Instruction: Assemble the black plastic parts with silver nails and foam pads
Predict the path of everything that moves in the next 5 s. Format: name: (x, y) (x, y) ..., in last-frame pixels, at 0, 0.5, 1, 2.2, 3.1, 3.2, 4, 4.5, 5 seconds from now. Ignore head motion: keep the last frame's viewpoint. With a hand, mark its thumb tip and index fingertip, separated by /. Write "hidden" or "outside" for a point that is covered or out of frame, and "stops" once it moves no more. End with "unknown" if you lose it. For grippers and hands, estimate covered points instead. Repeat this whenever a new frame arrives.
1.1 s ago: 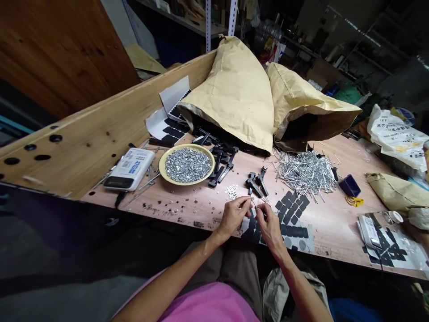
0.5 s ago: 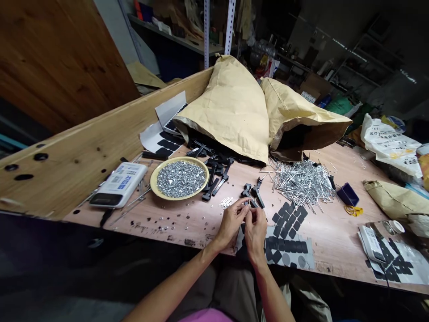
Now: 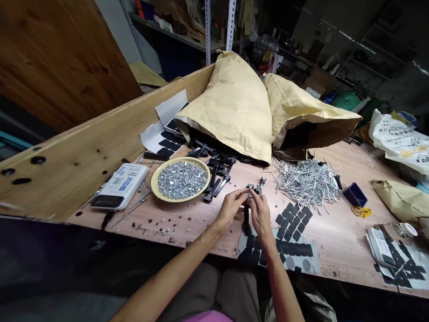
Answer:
black plastic part with silver nail: (246, 217) (236, 222) (246, 218) (250, 232) (251, 242) (251, 242) (248, 248) (232, 247) (235, 246)
left hand: (252, 194)/(252, 190) (258, 198)/(259, 196) (256, 207)/(261, 212) (266, 226)/(262, 231) (267, 237)/(268, 241) (267, 236)/(270, 238) (265, 245)/(267, 252) (268, 246)/(270, 250) (270, 244)/(273, 247)
right hand: (250, 200)/(247, 190) (257, 195)/(255, 197) (258, 208)/(252, 205) (265, 222)/(261, 221) (269, 236)/(269, 237) (269, 234)/(268, 236) (271, 248)/(268, 246) (274, 249)/(270, 251) (279, 237)/(273, 247)

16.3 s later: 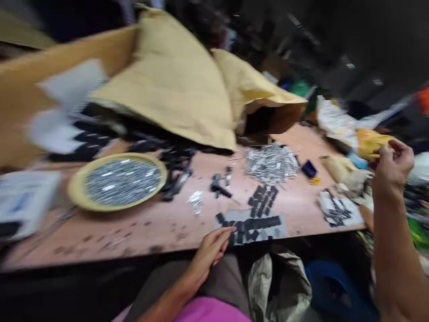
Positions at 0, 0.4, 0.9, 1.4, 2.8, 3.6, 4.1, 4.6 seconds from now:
black plastic part with silver nail: hidden (166, 240) (166, 236) (167, 235) (194, 233) (197, 238) (196, 241) (195, 237)
left hand: (233, 231)/(234, 231) (196, 223)/(199, 219) (184, 224)/(187, 219) (185, 223)/(188, 218) (206, 228)/(214, 222) (208, 233)/(217, 228) (211, 231)/(219, 235) (208, 227)/(216, 224)

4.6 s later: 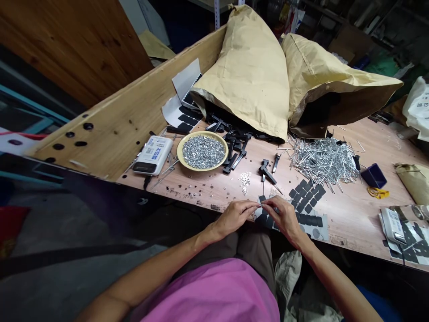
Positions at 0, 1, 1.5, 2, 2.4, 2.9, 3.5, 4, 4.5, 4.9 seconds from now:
black plastic part with silver nail: (245, 211) (245, 218) (249, 217) (248, 216) (247, 214) (247, 214) (233, 216) (228, 215) (248, 215) (254, 210)
left hand: (256, 207)/(263, 207) (261, 216)/(263, 221) (264, 216)/(266, 217) (263, 216)/(266, 215) (260, 213)/(266, 212) (261, 215)/(267, 213) (259, 216)/(264, 215) (258, 213)/(265, 210) (265, 214)/(266, 221) (270, 209)/(271, 211)
right hand: (263, 205)/(260, 207) (269, 217)/(258, 217) (267, 215)/(263, 215) (268, 214)/(262, 213) (267, 211)/(262, 209) (268, 214)/(262, 213) (268, 216)/(265, 218) (268, 211)/(266, 216) (271, 216)/(264, 216) (271, 206)/(267, 204)

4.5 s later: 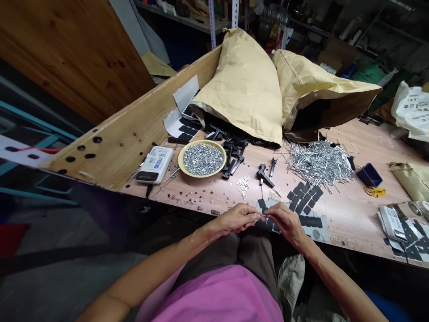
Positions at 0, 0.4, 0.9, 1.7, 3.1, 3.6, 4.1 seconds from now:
black plastic part with silver nail: (247, 217) (252, 212) (230, 218) (255, 214) (239, 217) (237, 217) (258, 214)
left hand: (263, 215)/(265, 222) (267, 210)/(269, 213) (261, 212)/(269, 210) (269, 214)/(272, 216) (266, 209)/(271, 210) (266, 207)/(273, 207) (272, 209)/(276, 212)
right hand: (268, 216)/(262, 217) (269, 207)/(265, 205) (271, 207)/(268, 212) (274, 213)/(270, 212) (273, 206)/(273, 211) (276, 197)/(275, 210) (275, 204)/(270, 208)

